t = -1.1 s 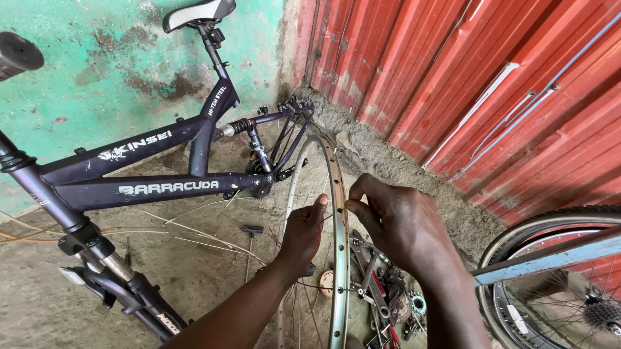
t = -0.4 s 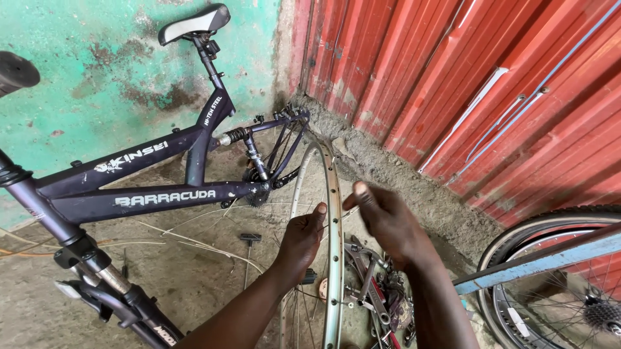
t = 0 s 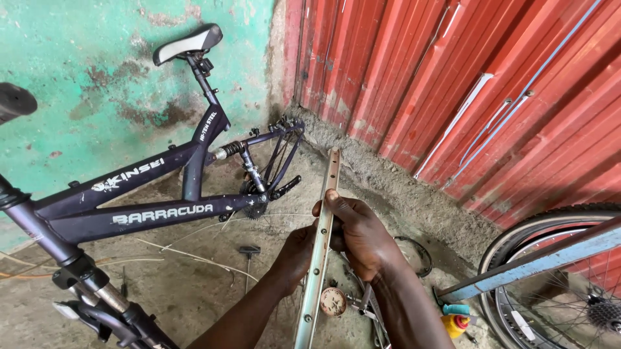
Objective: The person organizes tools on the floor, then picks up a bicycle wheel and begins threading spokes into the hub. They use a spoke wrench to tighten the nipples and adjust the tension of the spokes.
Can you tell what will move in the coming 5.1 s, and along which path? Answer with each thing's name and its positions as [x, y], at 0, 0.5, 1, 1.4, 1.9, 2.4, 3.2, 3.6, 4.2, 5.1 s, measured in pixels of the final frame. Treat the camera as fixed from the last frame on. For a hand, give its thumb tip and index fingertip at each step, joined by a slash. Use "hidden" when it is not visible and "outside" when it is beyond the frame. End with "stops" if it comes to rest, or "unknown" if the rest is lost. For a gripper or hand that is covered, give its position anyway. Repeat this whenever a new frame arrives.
silver bicycle wheel with loose spokes: [316, 257] [320, 254] [336, 236] [325, 234] [328, 228] [347, 228] [349, 241] [343, 248] [335, 238] [313, 233]
left hand: [322, 223]/[333, 244] [300, 209]/[313, 225] [338, 282]/[316, 298] [329, 265]/[322, 247] [310, 283]/[286, 278] [318, 260]/[315, 250] [327, 277]/[325, 268] [329, 283]/[328, 274] [324, 274]/[324, 266] [315, 257]/[312, 237]
right hand: [330, 193]/[321, 212] [345, 185]/[328, 202] [355, 179]/[348, 186] [358, 173]/[352, 192] [372, 166]/[357, 181] [371, 169]/[371, 197] [379, 164]/[356, 161] [360, 171]/[339, 168] [371, 170]/[351, 168] [340, 178]/[338, 198]

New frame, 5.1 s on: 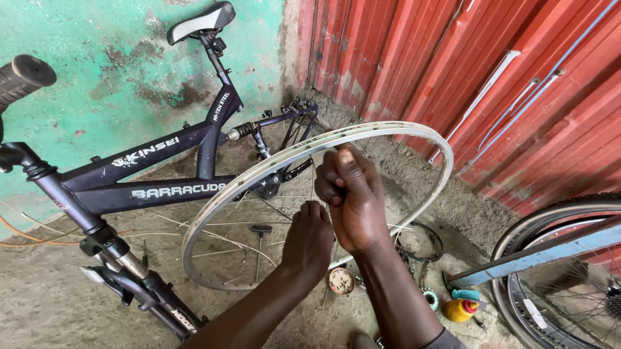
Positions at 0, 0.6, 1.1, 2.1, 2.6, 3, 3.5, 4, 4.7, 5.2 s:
silver bicycle wheel with loose spokes: [318, 208] [307, 216] [314, 222] [309, 224] [299, 244] [292, 237] [294, 231] [295, 230] [306, 227] [307, 235]
left hand: [322, 233]/[319, 214] [316, 223]/[309, 219] [305, 238]/[304, 237] [322, 232]/[317, 237] [309, 235]/[305, 237] [302, 235]/[297, 238] [300, 236]/[301, 237] [303, 235]/[301, 235] [311, 237]/[307, 239] [311, 234]/[309, 238]
right hand: [343, 150]/[342, 171] [295, 177]/[285, 157] [307, 168]/[293, 154] [342, 144]/[315, 152] [315, 176]/[303, 188] [303, 272]/[333, 284] [329, 217]/[326, 222] [312, 234]/[320, 270] [343, 202]/[333, 211] [323, 208]/[319, 223]

